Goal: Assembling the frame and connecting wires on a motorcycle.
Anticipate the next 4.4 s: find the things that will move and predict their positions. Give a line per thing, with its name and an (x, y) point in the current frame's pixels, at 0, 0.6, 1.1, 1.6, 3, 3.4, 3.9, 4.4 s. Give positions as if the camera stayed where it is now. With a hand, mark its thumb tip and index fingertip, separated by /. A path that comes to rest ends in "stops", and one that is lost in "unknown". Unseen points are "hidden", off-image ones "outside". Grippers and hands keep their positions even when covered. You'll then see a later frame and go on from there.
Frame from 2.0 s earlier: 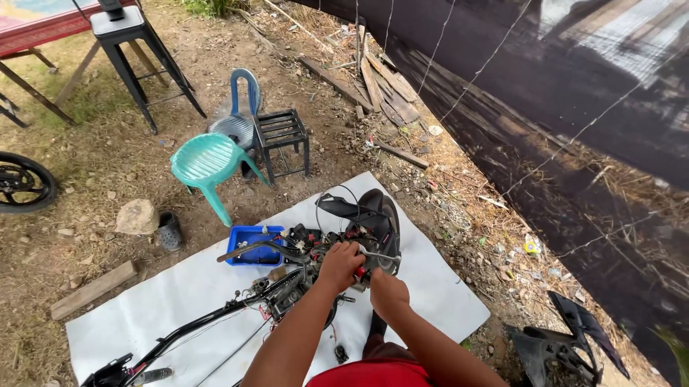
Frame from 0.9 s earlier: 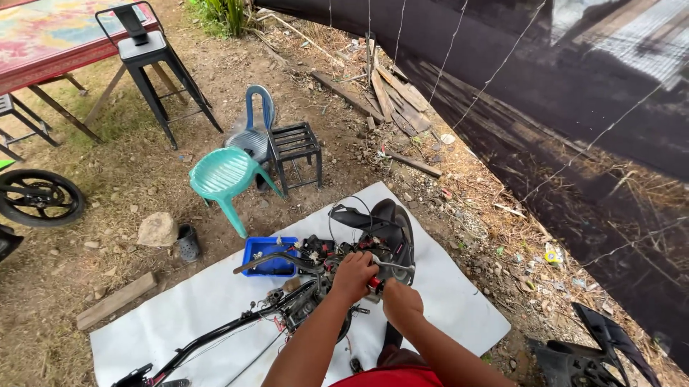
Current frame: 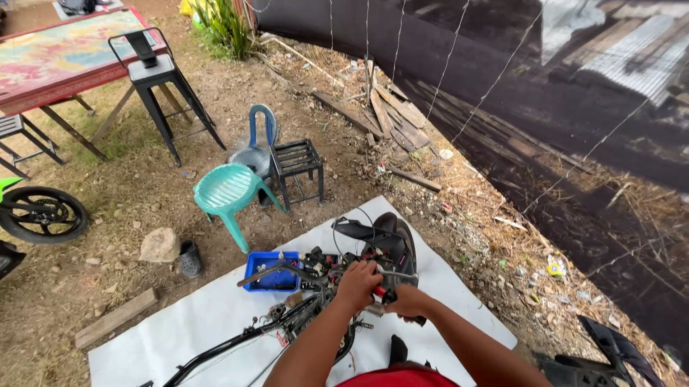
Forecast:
black rubber handlebar grip: (405, 307) (407, 312) (411, 311) (409, 313) (411, 320) (409, 321) (411, 325) (411, 329)
right hand: (384, 311)/(393, 310) (387, 316)/(392, 312) (387, 309)/(396, 309) (392, 320)/(398, 313) (388, 321)/(397, 320) (396, 323)/(404, 316) (393, 321)/(406, 325) (405, 331)/(412, 324)

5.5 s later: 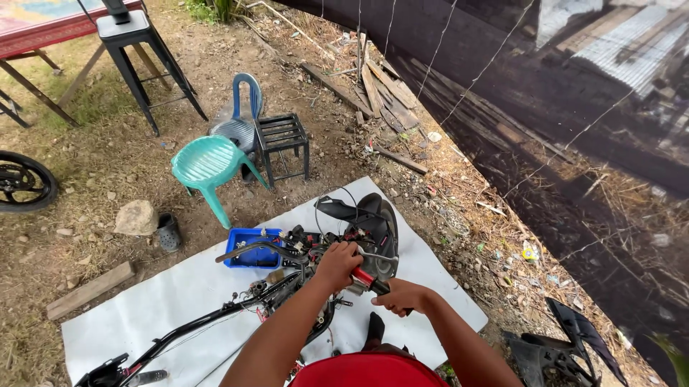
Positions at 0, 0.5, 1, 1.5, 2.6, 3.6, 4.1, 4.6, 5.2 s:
black rubber handlebar grip: (392, 298) (386, 293) (383, 297) (380, 297) (385, 304) (389, 309) (391, 304) (425, 341) (405, 308)
left hand: (349, 276)/(357, 265) (359, 291)/(368, 276) (356, 288)/(366, 273) (356, 290)/(365, 275) (356, 289)/(366, 278) (354, 286)/(365, 275) (363, 282)/(368, 277) (367, 284)/(369, 278) (360, 290)/(370, 277)
right hand: (373, 303)/(385, 299) (369, 297)/(382, 287) (367, 282)/(375, 297) (366, 299)/(382, 296) (372, 310)/(388, 302) (383, 289)/(379, 308) (384, 305)/(391, 301) (417, 341)/(421, 343) (395, 301)/(400, 296)

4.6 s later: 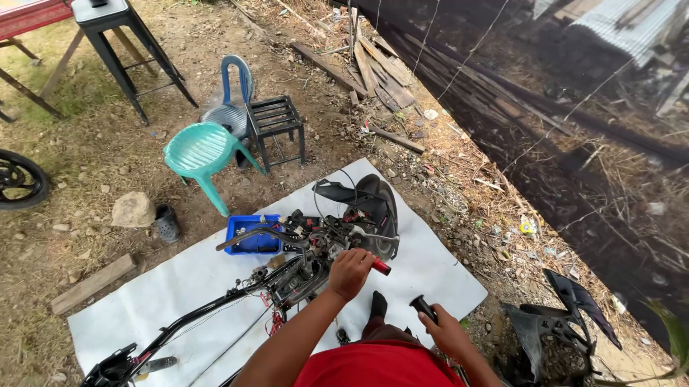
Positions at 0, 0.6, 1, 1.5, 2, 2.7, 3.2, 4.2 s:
black rubber handlebar grip: (428, 314) (408, 284) (403, 279) (389, 284) (400, 300) (407, 293) stops
left hand: (370, 262)/(371, 257) (363, 269)/(373, 256) (354, 279)/(360, 281) (366, 266)/(371, 271) (366, 269)/(371, 271) (367, 265)/(373, 268) (370, 268)/(374, 269) (365, 273)/(370, 273)
right hand: (421, 314)/(424, 316) (398, 278)/(403, 272) (379, 265)/(387, 278) (378, 282)/(384, 270) (385, 273)/(381, 290) (386, 277)/(389, 288) (386, 276)/(390, 282) (386, 284)/(394, 286)

